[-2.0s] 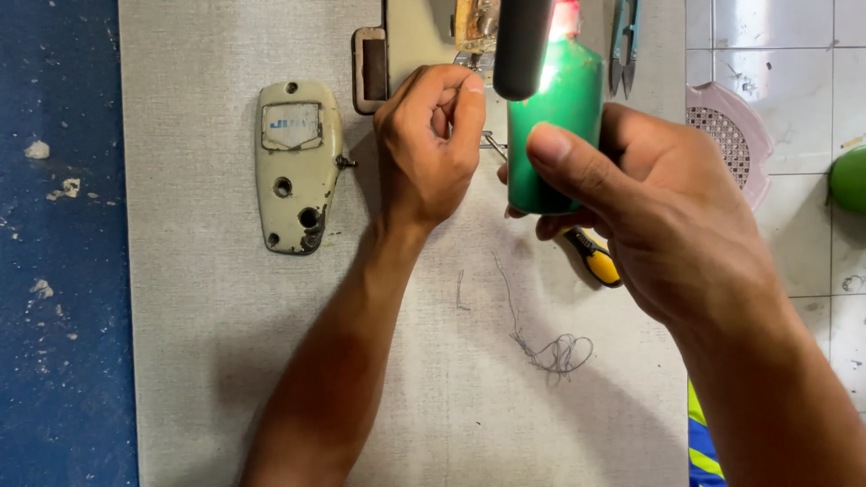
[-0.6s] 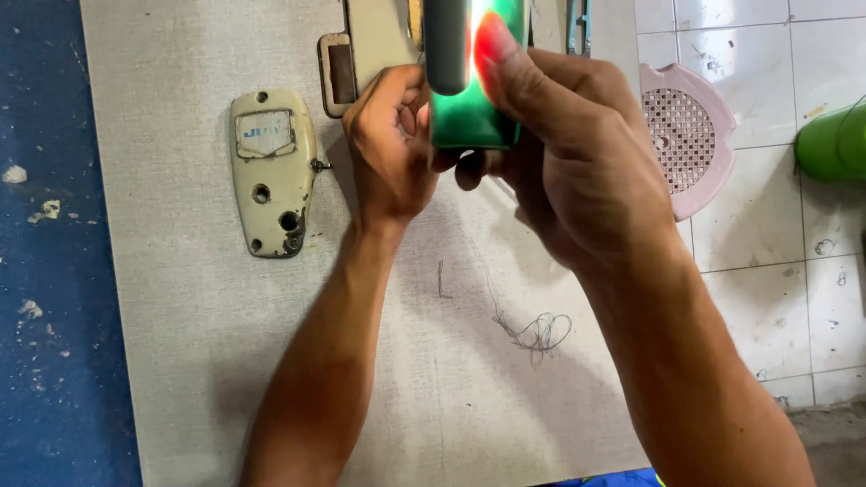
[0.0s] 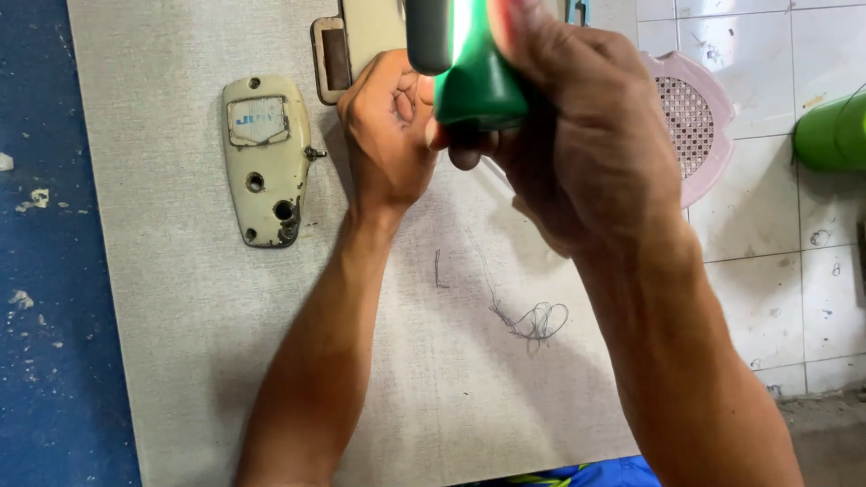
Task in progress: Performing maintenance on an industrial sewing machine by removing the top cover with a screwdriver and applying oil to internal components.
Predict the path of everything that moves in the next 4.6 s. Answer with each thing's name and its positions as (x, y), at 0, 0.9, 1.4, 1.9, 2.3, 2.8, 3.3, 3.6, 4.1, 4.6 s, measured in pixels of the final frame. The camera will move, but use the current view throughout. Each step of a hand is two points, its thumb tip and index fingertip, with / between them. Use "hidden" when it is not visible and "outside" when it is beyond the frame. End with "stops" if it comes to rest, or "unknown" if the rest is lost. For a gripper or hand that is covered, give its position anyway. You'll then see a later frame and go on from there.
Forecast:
green oil bottle with red nozzle: (480, 68) (472, 67) (494, 65) (481, 72) (498, 73) (509, 59) (496, 64) (503, 64) (500, 100) (550, 148)
left hand: (430, 85)/(425, 103) (441, 101)/(421, 107) (433, 81)/(415, 117) (425, 75)/(432, 100) (426, 71)/(424, 109) (430, 70)/(438, 92) (419, 72)/(431, 94) (417, 72)/(429, 93) (399, 59)/(417, 69) (401, 61)/(414, 70)
right hand: outside/(470, 70) outside/(461, 17) outside/(487, 44) outside/(475, 68) (496, 11)/(503, 54) (470, 12)/(493, 84) outside/(482, 40) outside/(488, 29) (473, 113)/(486, 84) (521, 182)/(541, 123)

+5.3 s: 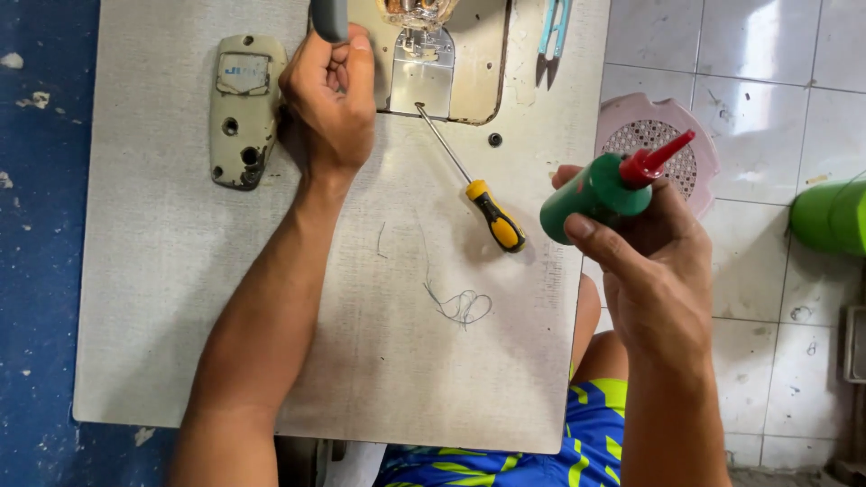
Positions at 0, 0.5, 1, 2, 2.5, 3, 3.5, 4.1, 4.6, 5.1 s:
green oil bottle with red nozzle: (599, 196) (511, 188) (442, 174) (424, 130) (436, 144) (421, 128) (410, 76) (428, 109) (687, 180) (766, 134)
left hand: (355, 46)/(374, 58) (371, 44)/(366, 81) (352, 37)/(367, 48) (345, 35)/(357, 44) (350, 33)/(362, 43) (349, 35)/(362, 47) (351, 36)/(366, 48) (363, 30)/(377, 46) (365, 57)/(372, 53) (411, 232)/(390, 211)
right hand: (574, 223)/(597, 166) (486, 215)/(513, 160) (420, 194)/(451, 147) (400, 141)/(423, 115) (411, 154)/(428, 139) (413, 118)/(417, 124) (386, 82)/(396, 86) (405, 135)/(416, 110) (656, 221)/(654, 164) (716, 185)/(721, 127)

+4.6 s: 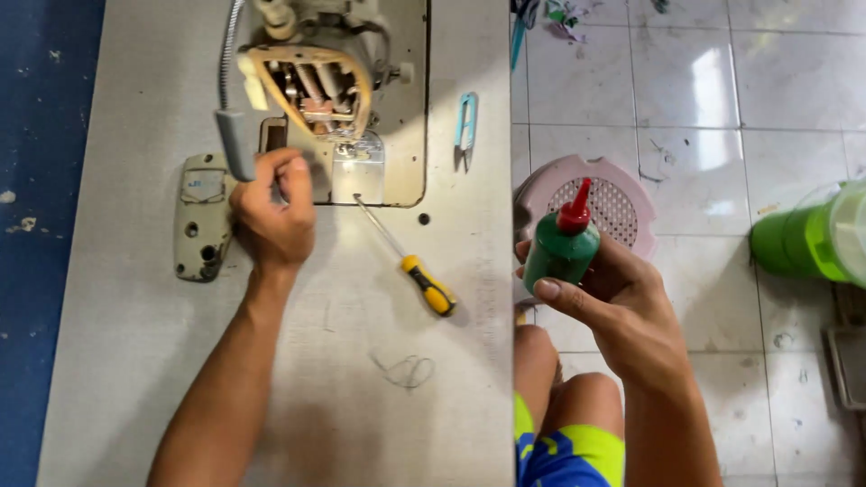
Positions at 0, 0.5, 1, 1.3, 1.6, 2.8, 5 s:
green oil bottle with red nozzle: (562, 250) (630, 204) (643, 142) (618, 51) outside (487, 252) hidden
left hand: (298, 166)/(307, 160) (349, 307)/(332, 289) (370, 358)/(327, 332) (360, 348)/(313, 324) (364, 337)/(312, 320) (384, 355)/(356, 327) (254, 184)/(234, 183)
right hand: (538, 287)/(539, 237) (597, 249)/(598, 200) (637, 174)/(620, 132) (612, 80)/(584, 46) (554, 11)/outside (492, 265)/(477, 256) (350, 217)/(354, 249)

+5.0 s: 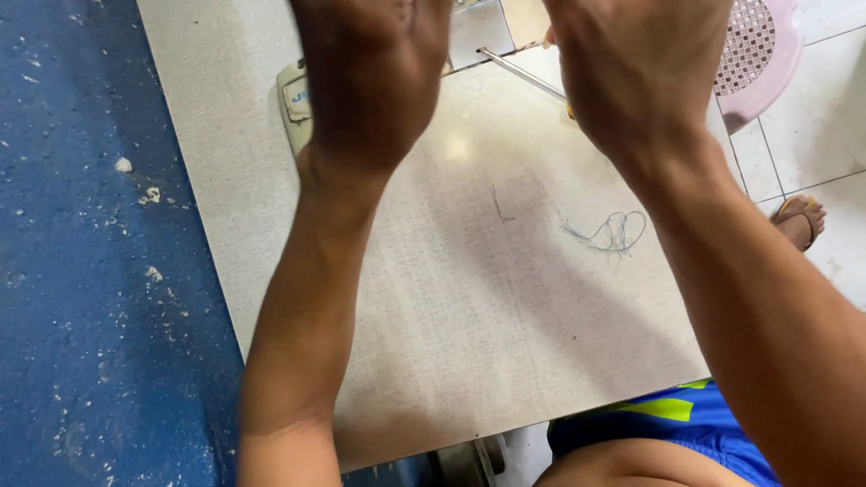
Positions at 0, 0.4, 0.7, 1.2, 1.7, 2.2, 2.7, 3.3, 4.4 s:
green oil bottle with red nozzle: hidden hidden hidden hidden (601, 15) outside outside outside outside
right hand: outside/(576, 36) (550, 6)/(569, 48) (549, 36)/(563, 59) outside/(578, 33) outside/(578, 16) outside/(581, 49) outside outside outside

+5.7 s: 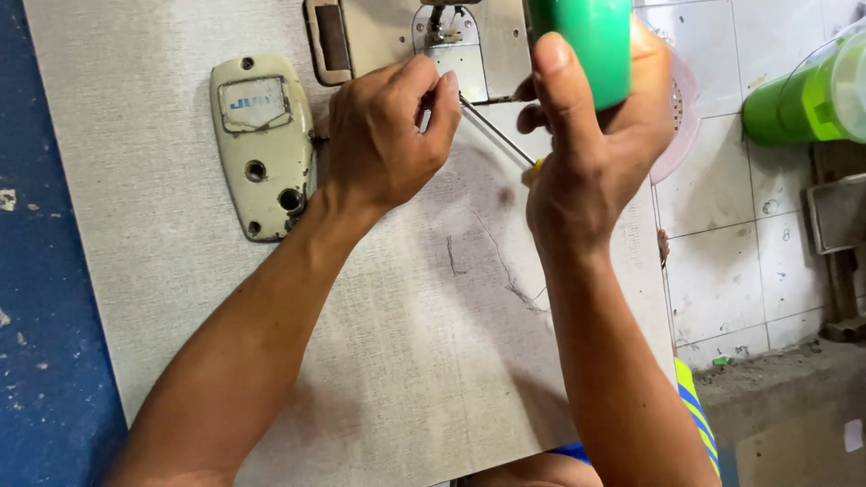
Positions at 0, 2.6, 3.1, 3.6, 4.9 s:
green oil bottle with red nozzle: (585, 47) (646, 93) (646, 94) (639, 78) (623, 71)
right hand: (559, 42)/(580, 40) (639, 129)/(627, 95) (643, 117)/(621, 83) (653, 99)/(634, 65) (647, 95)/(618, 68)

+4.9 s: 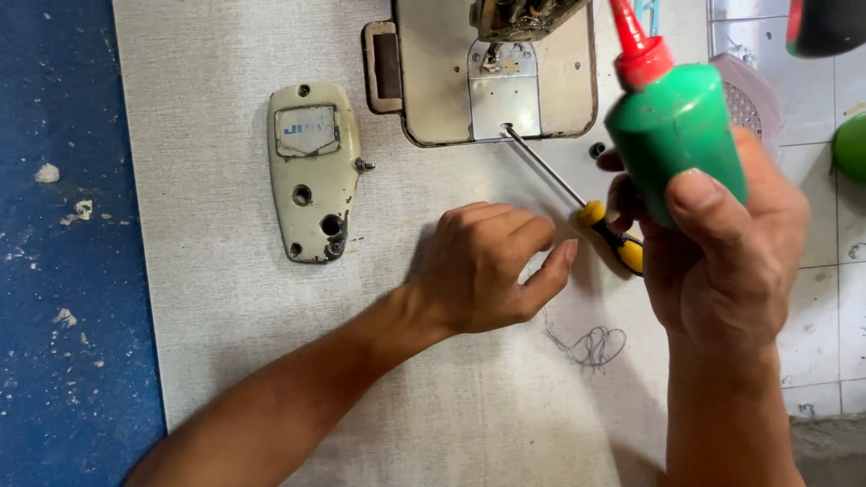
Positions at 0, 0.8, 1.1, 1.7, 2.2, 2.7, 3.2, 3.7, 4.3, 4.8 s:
green oil bottle with red nozzle: (677, 139) (683, 111) (708, 105) (650, 76) (664, 77) (652, 100) (668, 88) (582, 104) (620, 64) (646, 24)
left hand: (569, 245)/(524, 261) (571, 247)/(529, 260) (567, 249)/(532, 258) (551, 252)/(527, 254) stops
right hand: (700, 173)/(672, 130) (687, 145)/(675, 114) (662, 123)/(719, 88) (562, 23)/(718, 61) (571, 15)/outside (570, 15)/(665, 44) (585, 13)/(657, 20) (575, 39)/(579, 62) outside/(569, 34) outside/(557, 39)

